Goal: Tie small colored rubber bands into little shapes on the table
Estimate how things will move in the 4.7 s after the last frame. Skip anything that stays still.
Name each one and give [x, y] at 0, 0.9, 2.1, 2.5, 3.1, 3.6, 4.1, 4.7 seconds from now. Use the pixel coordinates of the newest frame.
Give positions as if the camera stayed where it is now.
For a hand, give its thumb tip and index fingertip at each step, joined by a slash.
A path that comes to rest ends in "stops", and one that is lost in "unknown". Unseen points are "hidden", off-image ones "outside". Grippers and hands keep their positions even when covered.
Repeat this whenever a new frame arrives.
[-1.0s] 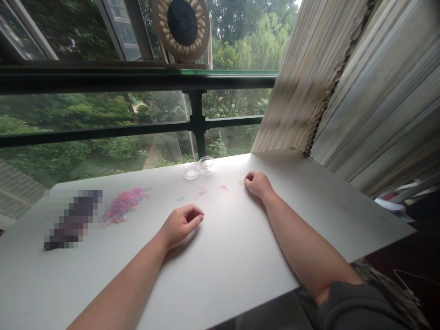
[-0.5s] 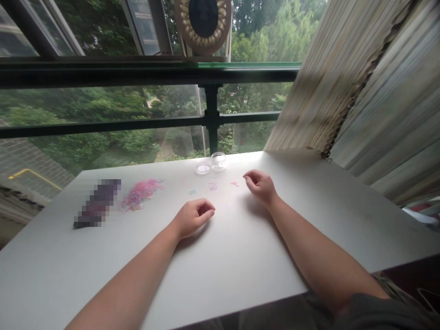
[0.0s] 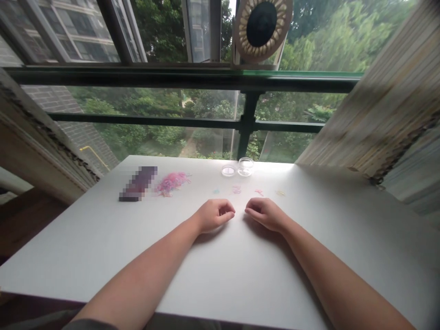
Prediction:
pink rubber band: hidden hidden hidden hidden [237, 198] [239, 208] stops
left hand: [233, 215]/[233, 215] [169, 181]/[170, 177] [189, 183]/[190, 181] [189, 182]/[190, 184] [238, 197]/[237, 204] [241, 207]/[238, 213] [236, 210]/[235, 212] [239, 212]/[236, 213]
right hand: [247, 211]/[248, 215] [250, 213]/[247, 216] [252, 214]/[247, 217] [250, 214]/[246, 217] [237, 217]/[239, 214] [239, 214]/[242, 214] stops

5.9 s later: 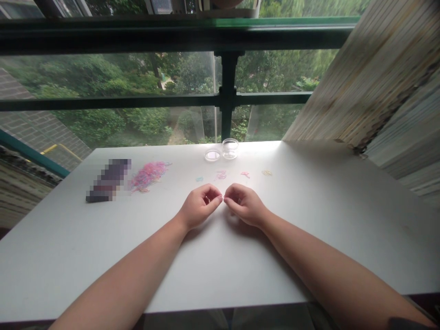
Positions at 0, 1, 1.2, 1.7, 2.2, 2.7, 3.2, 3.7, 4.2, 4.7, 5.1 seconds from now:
pink rubber band: [223, 199] [232, 185] [236, 182] [247, 174] [245, 175] [245, 175] [245, 175] [245, 175] [245, 175] hidden hidden
light purple rubber band: hidden hidden hidden hidden hidden hidden hidden hidden [138, 192] [198, 197] [222, 195]
left hand: [223, 199]/[220, 199] [223, 200]/[221, 200] [222, 200]/[222, 200] [223, 203]/[222, 203] [223, 204]/[223, 204] [223, 202]/[222, 204] [177, 192]/[177, 193] [147, 191]/[143, 193] [140, 192]/[140, 193] [198, 197]/[196, 199] [220, 194]/[219, 196]
right hand: [226, 202]/[227, 202] [237, 186]/[237, 189] [241, 182]/[241, 186] [249, 172]/[250, 175] [251, 172]/[247, 174] [233, 193]/[233, 199] [232, 201]/[235, 202] [231, 202]/[233, 203] [231, 202]/[232, 203] [227, 205]/[227, 204] [227, 199]/[226, 198]

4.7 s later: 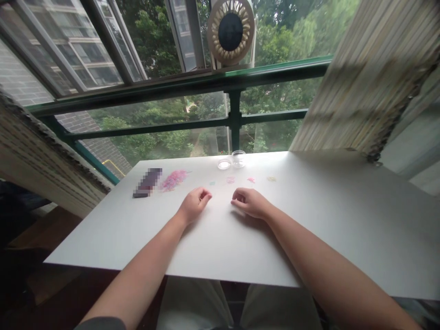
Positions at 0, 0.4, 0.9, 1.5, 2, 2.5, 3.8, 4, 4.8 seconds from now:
light purple rubber band: [211, 196] [230, 195] [231, 198] stops
left hand: [211, 196]/[210, 198] [229, 194]/[228, 196] [228, 199]/[228, 200] [228, 200]/[228, 200] [228, 198]/[229, 200] [228, 198]/[229, 201] [228, 201]/[230, 202] [229, 202]/[232, 203] [229, 200]/[227, 202]

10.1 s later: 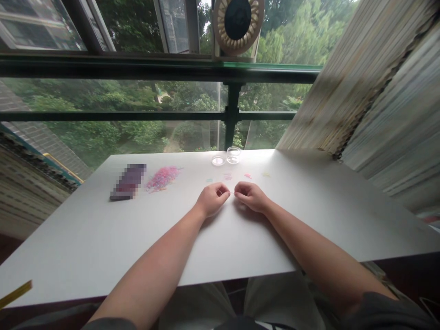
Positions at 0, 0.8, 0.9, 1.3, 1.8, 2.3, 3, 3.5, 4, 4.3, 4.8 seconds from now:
light purple rubber band: [232, 193] [233, 187] [233, 181] [229, 177] [230, 178] [229, 177] [229, 177] [229, 177] [229, 177] hidden hidden
left hand: [230, 194]/[228, 195] [230, 196]/[229, 197] [230, 196]/[229, 197] [230, 197]/[229, 199] [231, 199]/[229, 200] [228, 196]/[226, 197] [173, 192]/[171, 192] [162, 193]/[162, 190] stops
right hand: [237, 195]/[237, 196] [236, 186]/[236, 188] [236, 182]/[235, 184] [232, 176]/[232, 178] [232, 176]/[232, 178] [233, 174]/[231, 179] [229, 190]/[237, 195] stops

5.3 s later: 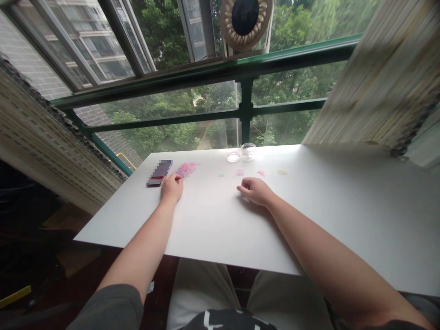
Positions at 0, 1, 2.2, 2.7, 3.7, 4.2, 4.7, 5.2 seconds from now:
small pale rubber band: hidden [180, 175] [237, 185] stops
left hand: [182, 180]/[182, 179] [183, 178]/[184, 179] [236, 188]/[235, 188] [238, 189]/[235, 190] [236, 191]/[234, 192] [234, 187]/[236, 188] stops

